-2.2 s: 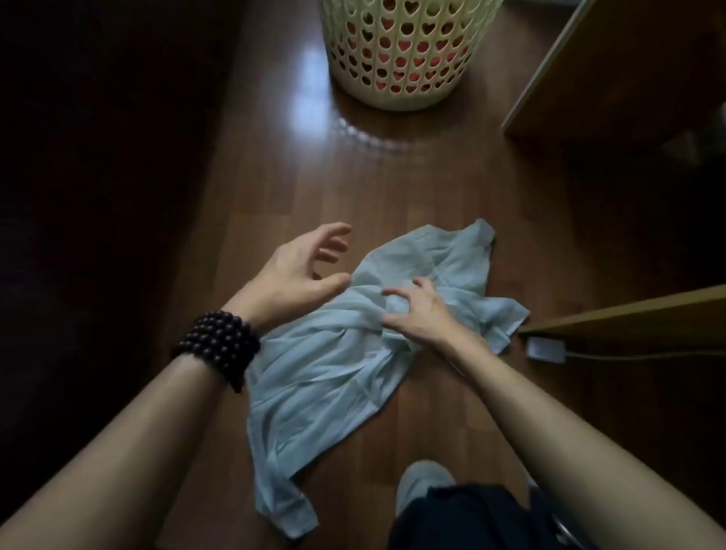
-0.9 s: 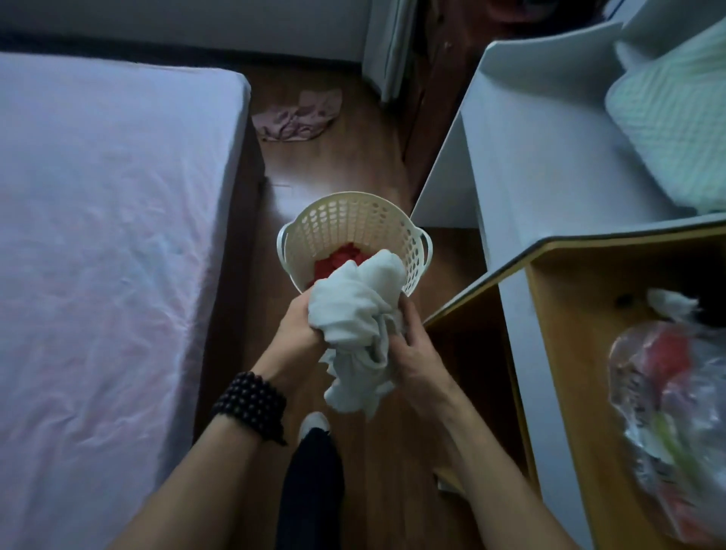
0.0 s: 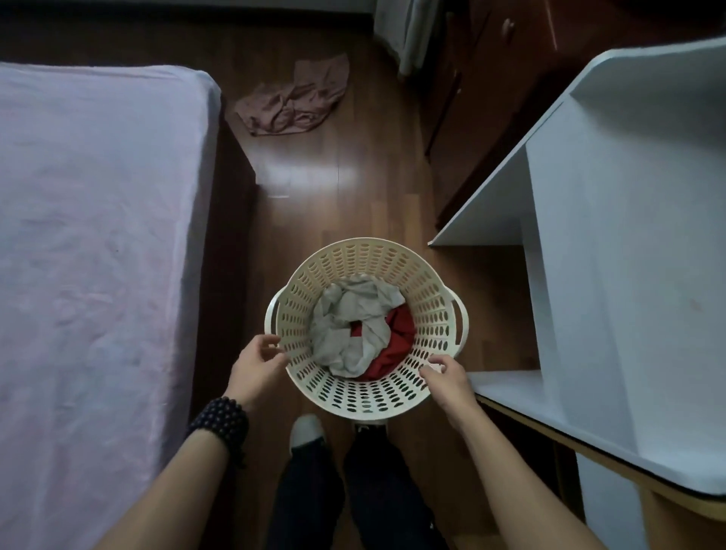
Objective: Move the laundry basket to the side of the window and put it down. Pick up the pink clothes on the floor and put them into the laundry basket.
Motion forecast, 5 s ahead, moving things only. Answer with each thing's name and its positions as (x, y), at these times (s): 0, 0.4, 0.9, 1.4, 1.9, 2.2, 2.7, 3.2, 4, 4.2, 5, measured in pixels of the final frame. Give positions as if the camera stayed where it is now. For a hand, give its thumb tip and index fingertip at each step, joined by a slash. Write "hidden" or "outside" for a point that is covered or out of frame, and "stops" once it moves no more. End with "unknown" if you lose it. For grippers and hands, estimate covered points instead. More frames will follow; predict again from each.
light grey garment: (352, 321) (352, 321) (350, 313) (332, 288) (273, 95) outside outside outside (141, 33) stops
white perforated laundry basket: (365, 329) (363, 321) (364, 322) (346, 294) (293, 109) outside outside outside (132, 50) stops
pink garment: (295, 100) (295, 100) (295, 100) (295, 100) (295, 100) (295, 100) (295, 100) (295, 100) (295, 100) (295, 100) (284, 51)
left hand: (290, 355)/(281, 339) (291, 325)/(259, 299) (298, 326)/(275, 302) (290, 263)/(277, 260) outside outside outside outside outside outside (266, 67)/(265, 58)
right hand: (421, 365)/(423, 360) (431, 327)/(444, 312) (425, 327)/(437, 323) (391, 265)/(392, 260) (363, 20)/(362, 17) outside outside outside outside outside (300, 59)/(296, 56)

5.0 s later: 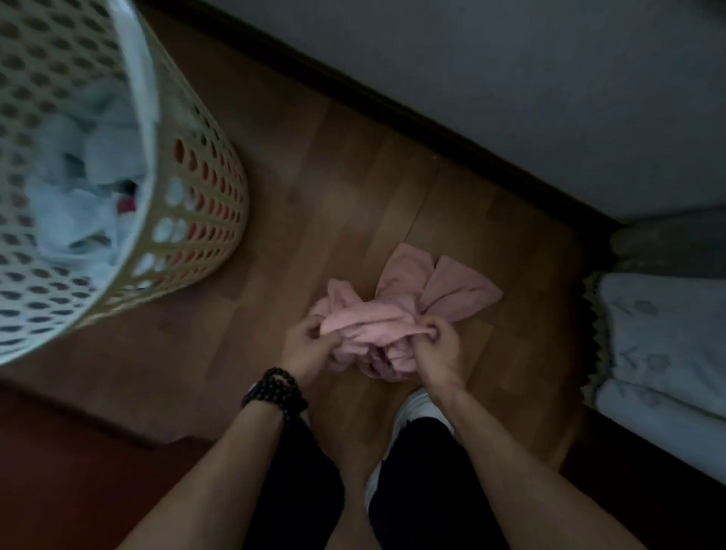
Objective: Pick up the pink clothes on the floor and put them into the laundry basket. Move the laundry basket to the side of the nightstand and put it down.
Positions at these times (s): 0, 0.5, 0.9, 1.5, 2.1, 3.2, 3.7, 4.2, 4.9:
light grey garment: (82, 176) (82, 176) (82, 176) (82, 176) (82, 176) (82, 176) (82, 176) (82, 176) outside
white perforated laundry basket: (102, 181) (102, 181) (102, 181) (102, 181) (102, 181) (102, 181) (102, 181) (105, 195) outside
pink garment: (391, 318) hidden hidden hidden outside (42, 118) outside outside hidden

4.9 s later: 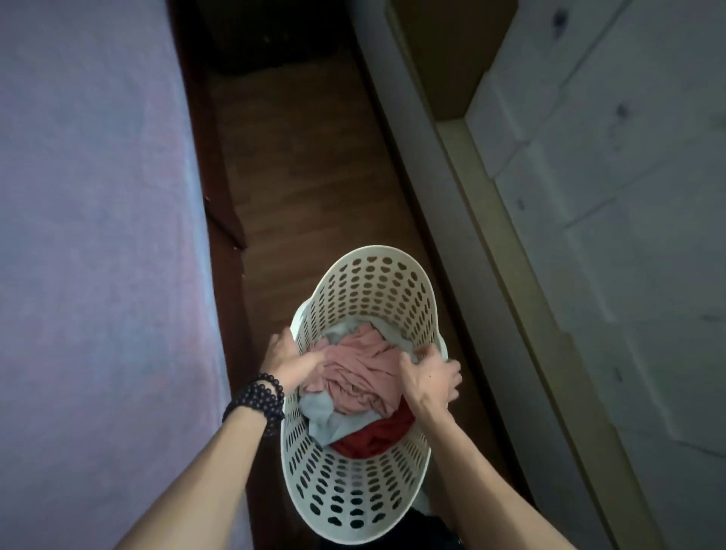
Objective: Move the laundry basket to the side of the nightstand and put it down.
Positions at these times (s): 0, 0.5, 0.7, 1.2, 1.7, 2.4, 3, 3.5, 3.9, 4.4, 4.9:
light grey garment: (331, 417) (297, 224) (290, 155) (282, 75) (302, 84) (303, 88) (303, 88) (303, 88) hidden hidden hidden
white perforated laundry basket: (363, 391) (306, 116) (286, 16) outside outside (316, 6) outside outside hidden hidden hidden
pink garment: (358, 371) (304, 114) (284, 22) outside outside outside outside hidden hidden hidden hidden
left hand: (323, 356)/(300, 341) (259, 84)/(241, 75) (224, 0)/(209, 12) outside outside outside outside outside outside unknown
right hand: (407, 358)/(417, 356) (352, 69)/(372, 81) outside outside outside/(360, 7) (354, 22)/(376, 21) outside outside outside unknown

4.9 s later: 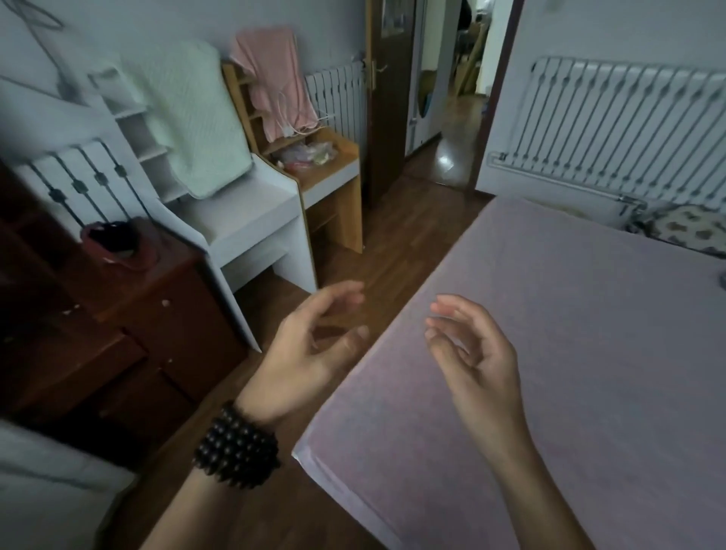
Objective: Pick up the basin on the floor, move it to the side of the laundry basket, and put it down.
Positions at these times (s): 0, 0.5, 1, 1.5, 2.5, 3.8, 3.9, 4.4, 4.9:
pale yellow square basin: hidden hidden (553, 209) (553, 209) (553, 209) (554, 216) (554, 217) (584, 176) (585, 110)
left hand: (368, 328)/(365, 285) (277, 173)/(284, 154) (354, 125)/(361, 112) (424, 82)/(431, 76) (574, 91)/(581, 92) (558, 205)/(560, 207) (558, 205)/(559, 207) (595, 166)/(596, 167) (611, 102)/(614, 105)
right hand: (430, 332)/(434, 297) (308, 184)/(316, 168) (372, 130)/(380, 122) (441, 89)/(446, 81) (578, 95)/(585, 94) (553, 221)/(559, 229) (554, 223)/(554, 230) (581, 184)/(577, 192) (574, 106)/(570, 116)

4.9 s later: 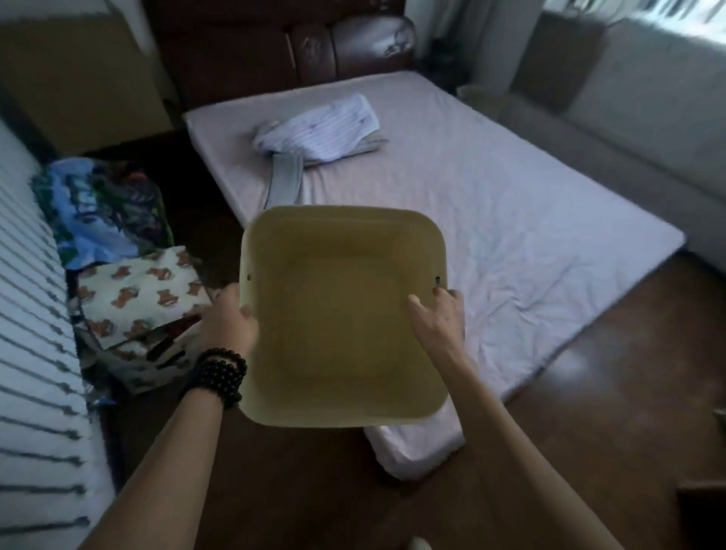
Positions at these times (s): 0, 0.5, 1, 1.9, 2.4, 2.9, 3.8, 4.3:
pale yellow square basin: (344, 315) outside outside outside outside outside (567, 64) (523, 108)
left hand: (242, 305)/(247, 295) (635, 274)/(640, 266) outside outside outside (704, 72)/(696, 74) (553, 63)/(548, 65) (512, 108)/(508, 110)
right hand: (416, 294)/(426, 297) outside outside outside outside outside (574, 54)/(571, 61) (530, 99)/(530, 104)

